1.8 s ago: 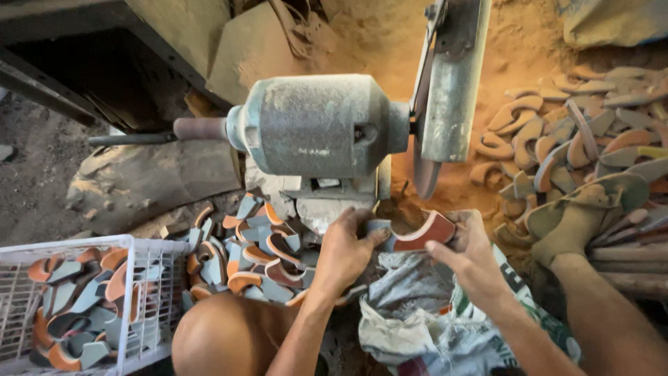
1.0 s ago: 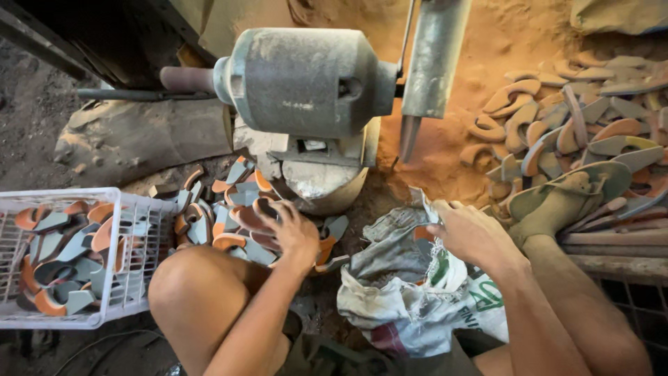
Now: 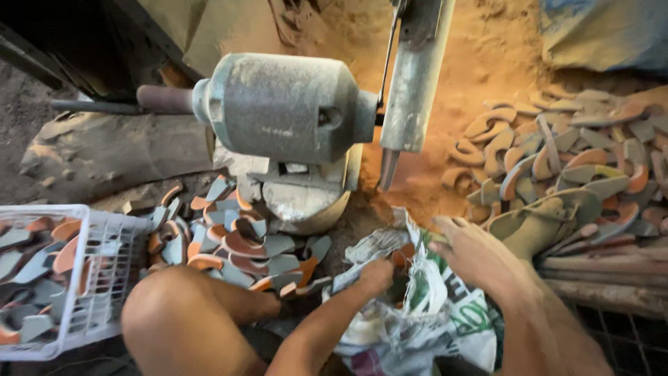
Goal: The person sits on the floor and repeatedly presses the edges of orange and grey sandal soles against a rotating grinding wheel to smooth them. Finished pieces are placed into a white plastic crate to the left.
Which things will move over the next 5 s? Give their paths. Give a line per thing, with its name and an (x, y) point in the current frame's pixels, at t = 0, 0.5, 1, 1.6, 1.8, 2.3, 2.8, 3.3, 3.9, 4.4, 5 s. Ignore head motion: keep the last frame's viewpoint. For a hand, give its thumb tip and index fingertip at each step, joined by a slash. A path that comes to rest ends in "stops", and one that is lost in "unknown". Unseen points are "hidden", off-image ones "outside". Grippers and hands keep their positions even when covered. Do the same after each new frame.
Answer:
orange and grey sandal sole: hidden (402, 263) (416, 227) (431, 220) (426, 214) (428, 203) (425, 217) (431, 211) (421, 212) (423, 213) (418, 216)
left hand: (393, 277)/(392, 276) (407, 283)/(402, 274) (406, 254)/(409, 241) (455, 255)/(465, 255) (452, 246)/(462, 245) (452, 231)/(459, 230) (447, 247)/(459, 247) (437, 258)/(406, 227) (447, 231)/(434, 215) (456, 238)/(447, 226) (444, 254)/(439, 256)
right hand: (433, 246)/(437, 223) (434, 244)/(444, 217) (433, 222)/(436, 202) (421, 195)/(412, 189) (413, 189)/(403, 185) (412, 173)/(404, 171) (406, 186)/(401, 191) (443, 189)/(441, 189) (420, 200)/(412, 185) stops

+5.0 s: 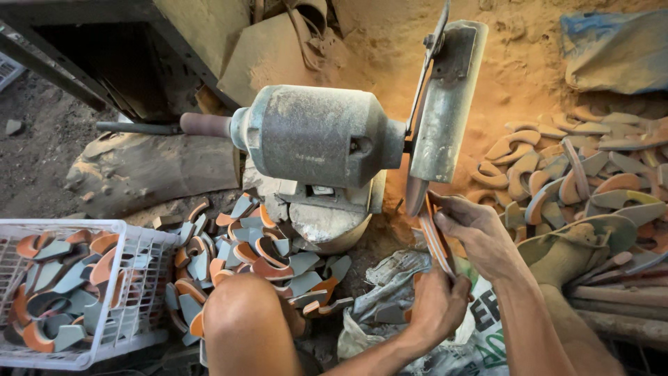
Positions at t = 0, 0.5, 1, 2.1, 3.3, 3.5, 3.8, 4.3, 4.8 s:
orange and grey sandal sole: (436, 238) (429, 232) (427, 226) (425, 217) (443, 211) (439, 203) (439, 197) (442, 191) (434, 203)
left hand: (463, 278)/(457, 279) (448, 277)/(448, 280) (437, 264)/(434, 265) (404, 251)/(398, 234) (440, 231)/(437, 228) (435, 222)/(431, 223) (433, 218)/(431, 219) (436, 216)/(439, 221) (440, 223)/(446, 223)
right hand: (438, 218)/(427, 206) (435, 216)/(431, 195) (432, 206)/(431, 187) (453, 202)/(460, 181) (471, 202)/(456, 204) (467, 198)/(454, 198) (464, 193)/(454, 193) (453, 184)/(451, 184) (438, 188)/(438, 189)

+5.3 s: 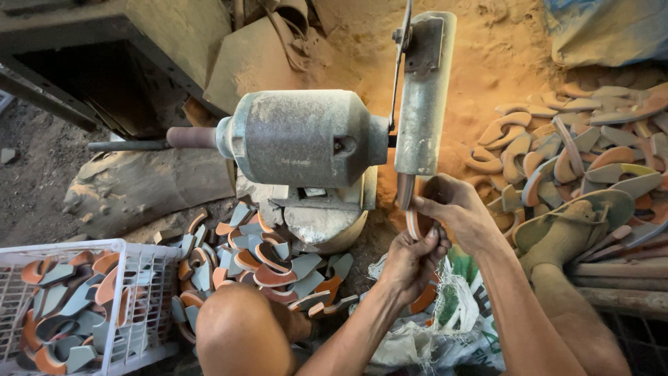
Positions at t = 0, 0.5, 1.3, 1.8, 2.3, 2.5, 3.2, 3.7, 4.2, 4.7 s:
orange and grey sandal sole: (415, 215) (423, 222) (429, 224) (419, 201) (418, 199) (416, 200) (414, 207) (406, 217) (401, 225) (418, 230)
left hand: (435, 231)/(438, 233) (446, 268)/(444, 260) (406, 249)/(401, 244) (401, 231)/(397, 224) (403, 225)/(400, 217) (403, 225)/(401, 218) (397, 233)/(391, 229) (391, 241)/(381, 242) (383, 252)/(373, 253) (390, 261)/(386, 254)
right hand: (414, 201)/(419, 200) (431, 223)/(422, 220) (476, 189)/(445, 193) (432, 205)/(442, 174) (430, 202)/(439, 174) (430, 201)/(439, 173) (426, 206)/(430, 179) (415, 215)/(420, 192) (409, 228)/(415, 205) (427, 234)/(427, 214)

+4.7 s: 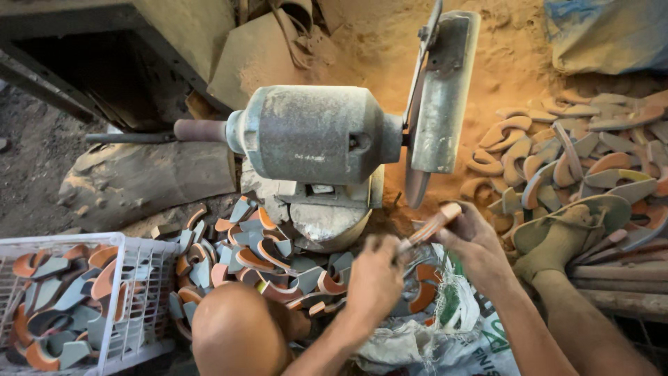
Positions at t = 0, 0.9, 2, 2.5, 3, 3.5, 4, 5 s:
orange and grey sandal sole: (429, 227) (418, 212) (407, 223) (401, 231) (332, 237) hidden hidden hidden
orange and grey sandal sole: hidden hidden hidden hidden hidden hidden (400, 304) (441, 223)
left hand: (400, 257)/(396, 250) (400, 220)/(398, 220) (382, 219)/(382, 222) (374, 225)/(375, 223) (331, 259)/(334, 258) (385, 292)/(386, 289) (393, 307)/(385, 306) (465, 251)/(474, 253)
right hand: (438, 230)/(438, 211) (434, 203)/(435, 168) (416, 224)/(435, 189) (406, 240)/(427, 208) (417, 255)/(423, 230) (436, 243)/(446, 222) (441, 248)/(450, 226) (431, 205)/(421, 194)

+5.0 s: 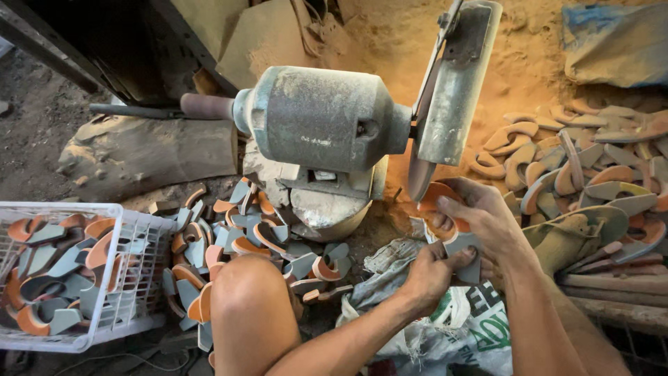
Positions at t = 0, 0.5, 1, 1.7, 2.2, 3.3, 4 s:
orange and grey sandal sole: (449, 221) (456, 208) (453, 223) (444, 226) (446, 220) (436, 219) (434, 211)
left hand: (470, 251)/(479, 254) (472, 234)/(479, 235) (470, 249)/(480, 253) (464, 257)/(447, 234) (475, 248)/(468, 226) (453, 258)/(448, 267) (444, 244)/(439, 260)
right hand: (441, 201)/(431, 190) (443, 182)/(436, 175) (438, 198)/(430, 188) (447, 218)/(445, 194) (447, 207)/(439, 193) (442, 203)/(440, 185) (443, 194)/(443, 180)

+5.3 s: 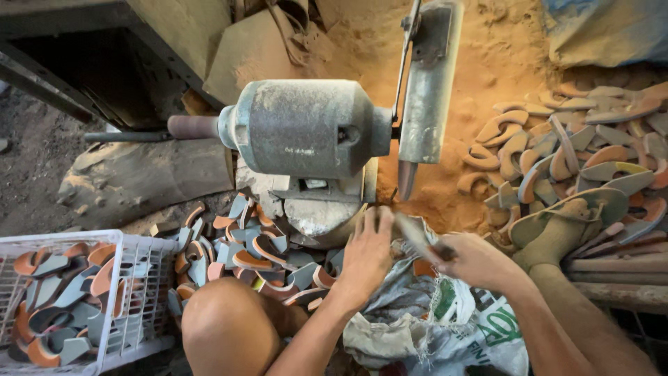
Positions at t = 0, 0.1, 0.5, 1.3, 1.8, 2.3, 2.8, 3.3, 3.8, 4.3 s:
orange and grey sandal sole: (416, 239) (431, 231) (439, 194) (433, 180) (428, 189) (421, 204) (427, 212) (447, 228) (420, 195) (417, 191)
left hand: (387, 249)/(385, 213) (402, 254)/(386, 211) (435, 210)/(436, 213) (432, 201)/(436, 203) (438, 206)/(442, 210) (441, 215)/(444, 222) (457, 244)/(455, 243) (412, 255)/(404, 225) (402, 223)/(394, 221) (400, 217)/(395, 210)
right hand: (442, 269)/(437, 256) (442, 255)/(440, 246) (464, 186)/(452, 191) (447, 172)/(444, 172) (432, 174)/(430, 174) (424, 184)/(420, 178) (429, 209)/(423, 201) (467, 182)/(445, 217) (432, 202)/(448, 164) (426, 195)/(443, 160)

